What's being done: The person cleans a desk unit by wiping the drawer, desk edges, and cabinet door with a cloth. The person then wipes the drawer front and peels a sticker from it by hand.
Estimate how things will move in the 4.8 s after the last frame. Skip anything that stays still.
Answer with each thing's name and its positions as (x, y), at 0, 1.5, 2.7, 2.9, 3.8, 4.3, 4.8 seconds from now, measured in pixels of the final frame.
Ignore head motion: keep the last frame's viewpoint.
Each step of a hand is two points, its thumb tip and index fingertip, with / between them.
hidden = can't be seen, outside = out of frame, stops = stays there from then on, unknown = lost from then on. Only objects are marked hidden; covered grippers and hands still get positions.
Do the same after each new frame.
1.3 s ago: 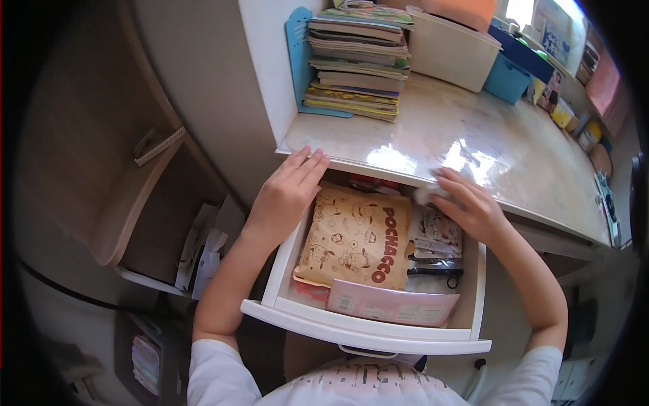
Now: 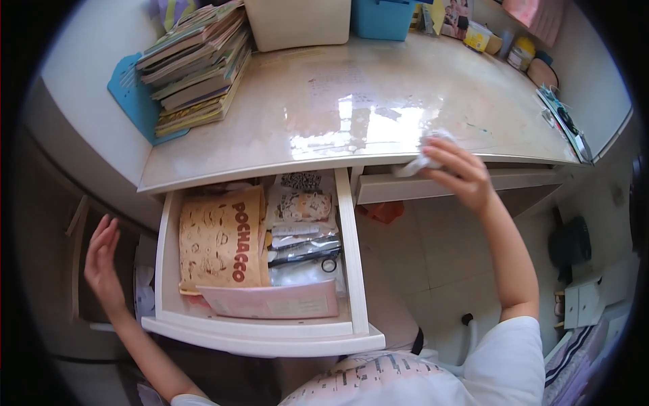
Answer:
white wiping cloth: (426, 154) (485, 156) (551, 160) (545, 158) (573, 164) (573, 166) (581, 170)
left hand: (101, 246)/(108, 227) (432, 163)/(423, 146) (494, 161)/(488, 152) (491, 161)/(485, 152) (557, 171)/(558, 163) (569, 169)/(572, 159) (569, 166)/(570, 158)
right hand: (432, 175)/(435, 171) (482, 172)/(486, 170) (545, 170)/(551, 175) (544, 170)/(546, 173) (572, 168)/(574, 168) (572, 172)/(574, 169) (579, 172)/(583, 168)

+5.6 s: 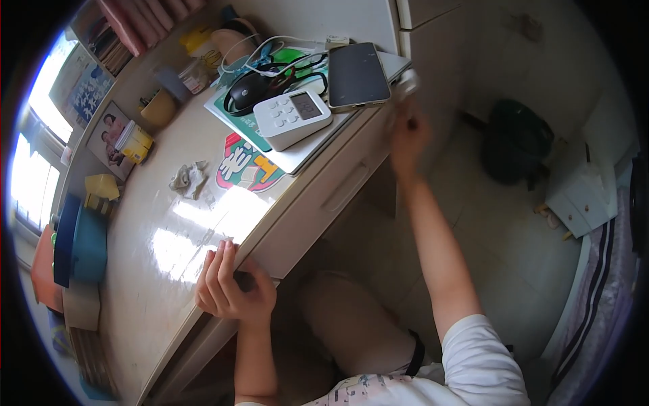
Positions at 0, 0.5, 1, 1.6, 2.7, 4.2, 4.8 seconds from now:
white wiping cloth: (408, 85) (262, 240) (160, 381) (141, 403) outside outside outside
left hand: (243, 260)/(228, 244) (247, 303)/(222, 277) outside outside outside outside outside
right hand: (396, 108)/(396, 100) (269, 258)/(255, 247) (170, 379)/(156, 382) (146, 403)/(137, 403) unknown

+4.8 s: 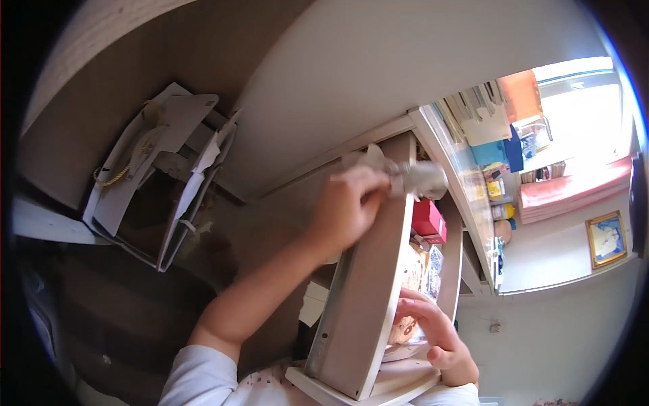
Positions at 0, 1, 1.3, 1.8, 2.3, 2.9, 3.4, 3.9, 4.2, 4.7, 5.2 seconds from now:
white wiping cloth: (406, 175) (375, 229) (366, 301) (346, 254) (323, 227) (359, 246) (389, 275) (406, 190) (353, 248) (432, 213) (432, 191)
white drawer with yellow sticker: (390, 284) (390, 284) (390, 284) (390, 284) (390, 284) (390, 284) (390, 284) (390, 284) (411, 233) (405, 222) (411, 193)
left hand: (380, 190)/(383, 186) (362, 255)/(384, 237) (345, 335)/(364, 309) (326, 280)/(330, 251) (313, 252)/(318, 240) (325, 281)/(364, 261) (356, 303)/(396, 300) (382, 210)/(407, 202) (327, 276)/(342, 261) (415, 239)/(441, 232) (417, 206)/(436, 200)
right hand: (431, 354)/(402, 300) (405, 371)/(402, 276) (400, 369)/(402, 275) (402, 365)/(406, 268) (403, 365)/(405, 267) (402, 371)/(403, 278) (401, 366)/(403, 277) (406, 337)/(416, 263) (422, 298)/(446, 272) (429, 259)/(436, 258) (440, 233)/(449, 224)

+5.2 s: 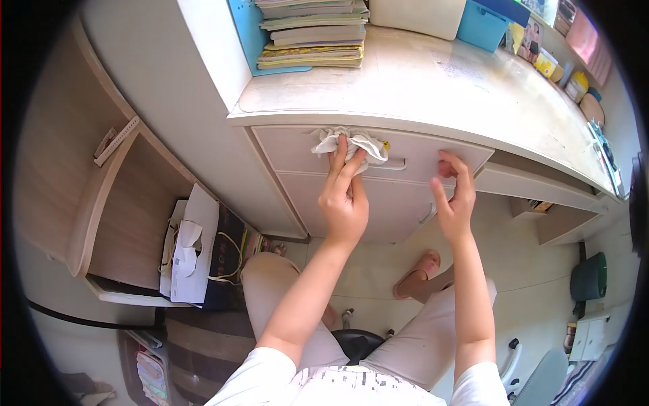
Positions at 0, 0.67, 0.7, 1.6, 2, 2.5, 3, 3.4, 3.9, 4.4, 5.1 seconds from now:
white wiping cloth: (350, 145) (458, 269) (459, 270) (301, 238) (330, 296) (281, 182) (320, 281) (309, 255) (344, 308) (373, 345) (305, 239)
white cabinet door: (370, 211) (358, 209) (357, 209) (342, 273) (332, 250) (334, 264) (330, 257) (334, 269) (325, 253) (330, 254) (341, 256)
left hand: (352, 173)/(362, 151) (438, 224)/(431, 212) (443, 224)/(435, 213) (371, 344)/(358, 337) (361, 349)/(359, 336) (352, 353)/(346, 342) (358, 349)/(349, 341) (360, 346)/(357, 335) (375, 333)/(363, 326) (372, 332)/(367, 319) (371, 336)/(364, 325)
right hand: (435, 178)/(444, 158) (474, 262)/(462, 254) (476, 265)/(464, 255) (311, 241)/(297, 224) (341, 312)/(320, 293) (292, 186)/(278, 172) (330, 291)/(315, 269) (320, 269)/(302, 247) (357, 316)/(338, 296) (378, 352)/(367, 336) (317, 246)/(299, 229)

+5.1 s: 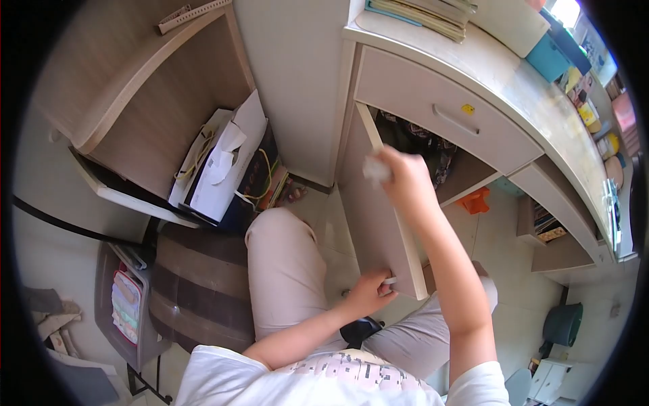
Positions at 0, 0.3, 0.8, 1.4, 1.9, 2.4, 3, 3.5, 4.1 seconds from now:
white wiping cloth: (376, 168) (445, 274) (366, 63) (346, 79) (335, 97) (350, 87) (344, 122) (350, 111) (338, 144)
white cabinet door: (377, 208) (391, 196) (402, 171) (400, 165) stops
left hand: (395, 293)/(392, 280) (420, 283)/(419, 269) (406, 216)/(409, 200) (336, 104)/(332, 98) (343, 148)/(332, 124) (360, 89)/(326, 79) (350, 127)/(340, 114) (350, 123)/(347, 109) (345, 151)/(336, 141)
right hand: (385, 179)/(374, 156) (448, 285)/(439, 267) (369, 75)/(354, 62) (347, 83)/(336, 72) (351, 108)/(335, 90) (477, 76)/(472, 51) (476, 66)/(470, 47) (356, 114)/(342, 93) (355, 114)/(343, 90)

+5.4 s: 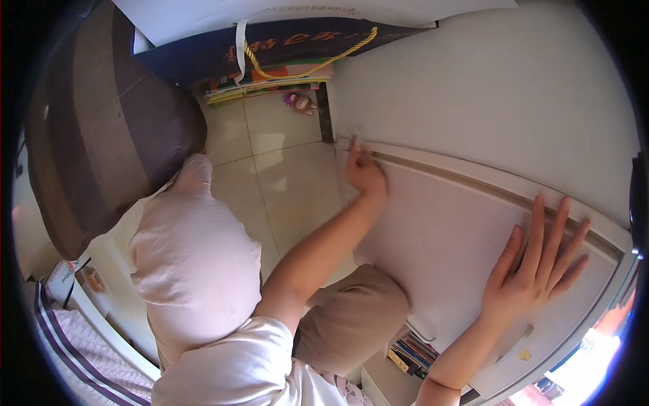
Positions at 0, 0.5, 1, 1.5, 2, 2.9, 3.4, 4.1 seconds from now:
white wiping cloth: (357, 145) (344, 144) (417, 182) (503, 215) (527, 240) (535, 314) (521, 338) (499, 379)
left hand: (362, 147)/(354, 137) (346, 148)/(341, 140) (419, 199)/(413, 175) (487, 244)/(515, 229) (509, 245)/(537, 229) (530, 296)/(554, 300) (507, 345)/(524, 344) (497, 358)/(509, 345)
right hand: (524, 226)/(539, 197) (512, 230)/(522, 206) (512, 239)/(519, 216) (431, 306)/(441, 296) (438, 326)/(454, 325) (417, 369)/(427, 369) (471, 382)/(484, 388) (490, 381)/(499, 388)

